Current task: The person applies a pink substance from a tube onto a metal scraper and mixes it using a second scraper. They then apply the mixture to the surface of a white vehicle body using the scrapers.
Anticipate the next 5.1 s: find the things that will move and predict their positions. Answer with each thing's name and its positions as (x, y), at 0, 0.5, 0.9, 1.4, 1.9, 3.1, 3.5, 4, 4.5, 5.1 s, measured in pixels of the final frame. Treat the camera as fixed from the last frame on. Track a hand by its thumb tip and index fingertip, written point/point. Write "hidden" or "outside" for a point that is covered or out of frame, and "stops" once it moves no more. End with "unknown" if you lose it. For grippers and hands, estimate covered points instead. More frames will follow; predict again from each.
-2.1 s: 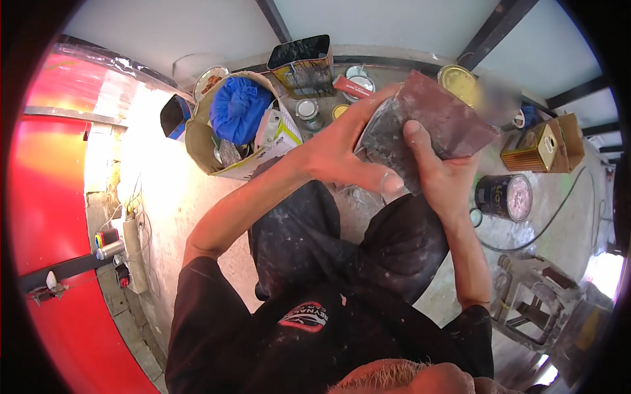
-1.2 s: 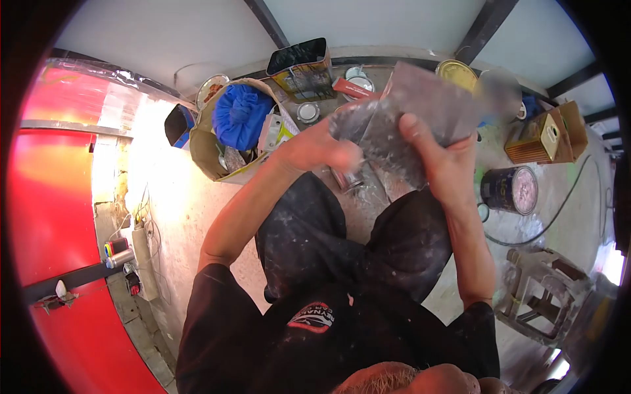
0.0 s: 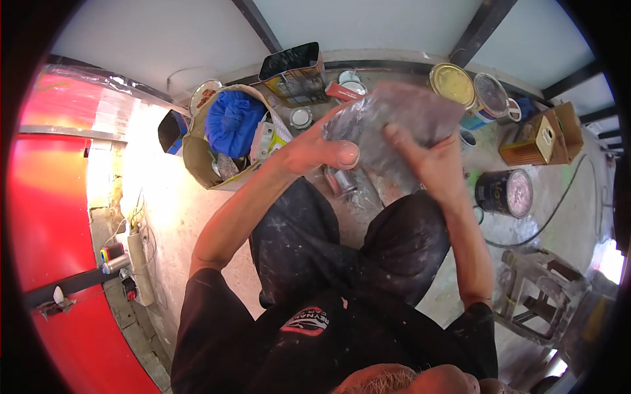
light silver metal scraper: (422, 123) (448, 112) (433, 112) (412, 138) (404, 139) (436, 118) (426, 115) (408, 136) (418, 119) (326, 61)
dark gray metal scraper: (370, 133) (364, 91) (366, 148) (367, 126) (363, 139) (343, 113) (334, 159) (343, 156) (314, 154) (321, 122)
left hand: (346, 156)/(381, 98) (348, 73)/(361, 60) (384, 110)/(385, 114) (389, 125)/(399, 109) (394, 135)/(393, 115) (354, 87)/(362, 84) (392, 106)/(390, 117) (374, 80)/(368, 110) (365, 82)/(374, 117) (288, 44)/(315, 84)
right hand: (393, 125)/(398, 99) (446, 108)/(448, 92) (412, 122)/(416, 103) (380, 142)/(385, 115) (377, 146)/(383, 113) (437, 111)/(441, 93) (422, 110)/(423, 95) (399, 137)/(399, 113) (416, 107)/(412, 98) (403, 119)/(399, 136)

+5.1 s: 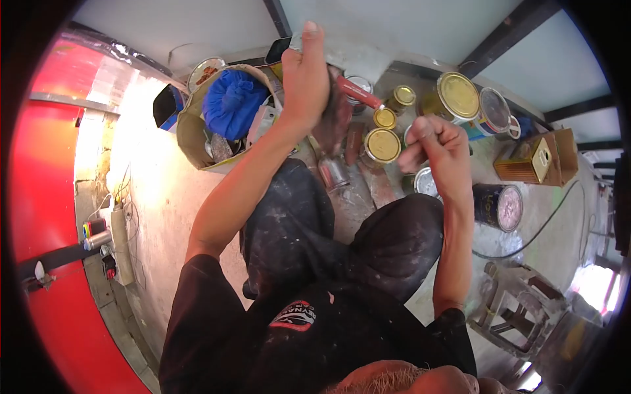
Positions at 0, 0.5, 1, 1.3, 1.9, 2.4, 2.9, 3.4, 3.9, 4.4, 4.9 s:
light silver metal scraper: (347, 51) (339, 53) (352, 72) (363, 73) (359, 74) (354, 71) (348, 69) (330, 85) (327, 96) (339, 99) (330, 95)
dark gray metal scraper: (332, 113) (418, 101) (453, 102) (453, 100) (487, 111) (458, 93) (441, 106) (451, 139) (485, 153) (486, 132) (493, 135)
left hand: (311, 28)/(331, 73) (311, 29)/(321, 32) (345, 57)/(347, 49) (358, 61)/(363, 54) (358, 61)/(364, 58) (352, 62)/(359, 56) (344, 56)/(350, 51) (301, 62)/(315, 51) (303, 70)/(308, 60) (317, 71)/(323, 66) (277, 62)/(304, 48)
right hand: (417, 122)/(409, 138) (438, 122)/(430, 113) (468, 108)/(459, 99) (468, 108)/(458, 97) (520, 132)/(479, 87) (472, 109)/(433, 88) (456, 116)/(446, 99) (467, 127)/(458, 110) (503, 133)/(511, 134) (491, 108)/(496, 110) (499, 107)/(506, 120)

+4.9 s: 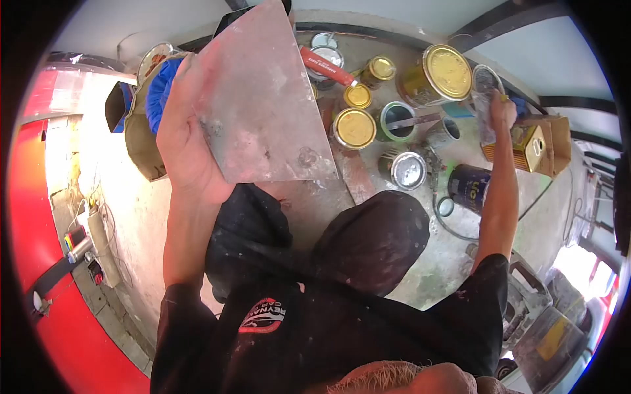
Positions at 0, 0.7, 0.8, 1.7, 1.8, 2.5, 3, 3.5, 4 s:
light silver metal scraper: (261, 106) (289, 111) (316, 132) (331, 143) (327, 140) (307, 126) (257, 115) (203, 77) (186, 78)
dark gray metal scraper: (484, 116) (528, 152) (539, 162) (522, 256) (520, 260) (526, 259) (522, 161) (387, 115) (330, 97)
red hardener tube: (325, 67) (325, 67) (325, 67) (325, 67) (325, 67) (325, 67) (325, 67) (325, 67) (291, 57)
long putty knife with yellow handle: (496, 91) (526, 114) (534, 116) (467, 139) (465, 142) (481, 122) (521, 116) hidden hidden
left hand: (177, 75)/(217, 42) (255, 82)/(284, 73) (289, 96)/(317, 95) (273, 90)/(335, 83) (269, 92)/(333, 90) (245, 85)/(305, 78) (180, 81)/(240, 58) (148, 69)/(170, 46) (135, 77)/(158, 52)
right hand: (493, 88)/(500, 101) (551, 135)/(547, 137) (562, 146)/(554, 143) (560, 171)/(541, 177) (565, 179)/(543, 182) (573, 182)/(554, 182) (545, 143)/(537, 137) (377, 63)/(385, 54) (314, 61)/(321, 54)

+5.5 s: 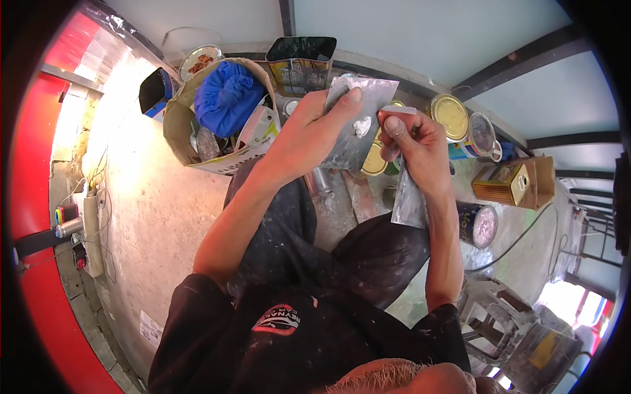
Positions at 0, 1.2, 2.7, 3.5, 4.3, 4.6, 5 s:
light silver metal scraper: (355, 120) (329, 96) hidden hidden hidden hidden hidden
dark gray metal scraper: (409, 197) (454, 161) hidden hidden hidden hidden hidden
red hardener tube: (394, 116) (451, 120) (459, 125) stops
left hand: (354, 90)/(361, 112) (290, 62)/(308, 54) unknown
right hand: (389, 119)/(382, 122) (483, 107)/(462, 108) unknown

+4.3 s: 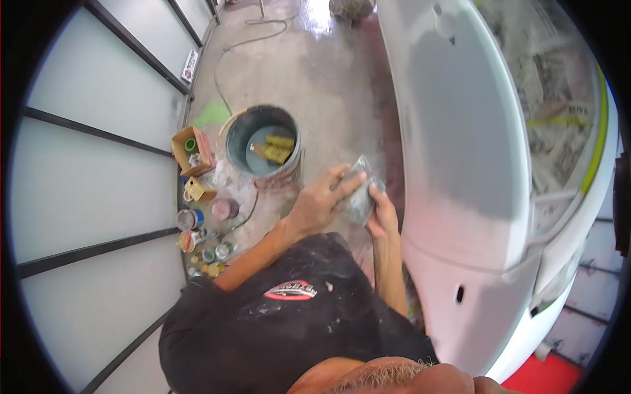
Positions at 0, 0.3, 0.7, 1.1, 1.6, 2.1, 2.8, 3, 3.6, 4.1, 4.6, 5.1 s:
light silver metal scraper: (322, 183) (353, 131) (348, 58) (321, 11) outside outside outside outside outside outside outside outside
dark gray metal scraper: (361, 190) (392, 117) (366, 46) outside outside outside outside outside outside outside outside outside
left hand: (353, 204)/(360, 174) (347, 143)/(348, 130) (334, 50)/(352, 52) (312, 4)/(316, 7) outside outside outside outside outside outside outside outside
right hand: (372, 184)/(364, 176) (406, 118)/(398, 111) (374, 58)/(355, 43) outside outside outside outside outside outside outside outside outside

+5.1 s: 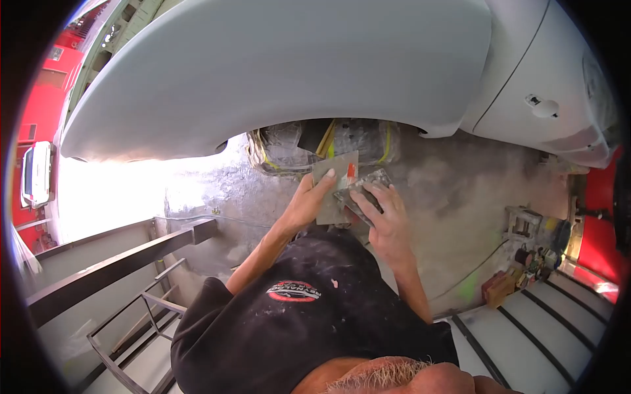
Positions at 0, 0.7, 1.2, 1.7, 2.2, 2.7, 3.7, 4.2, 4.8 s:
light silver metal scraper: (335, 183) (361, 266) (333, 235) (284, 221) (264, 204) (252, 201) (227, 177) (224, 168) (254, 172)
dark gray metal scraper: (363, 195) (373, 252) (349, 272) (299, 246) (328, 248) (303, 196) (239, 219) (301, 204) (229, 214)
left hand: (332, 173)/(342, 174) (359, 265)/(373, 247) (323, 221)/(340, 223) (279, 207)/(293, 204) (249, 183)/(269, 183) (247, 208)/(261, 189) (217, 170)/(238, 167) (223, 183)/(229, 156) (242, 162)/(264, 167)
right hand: (378, 216)/(358, 195) (388, 249)/(384, 232) (354, 279)/(345, 266) (318, 262)/(290, 243) (323, 246)/(326, 224) (313, 200)/(310, 177) (254, 243)/(221, 218) (303, 217)/(310, 193) (245, 236)/(217, 216)

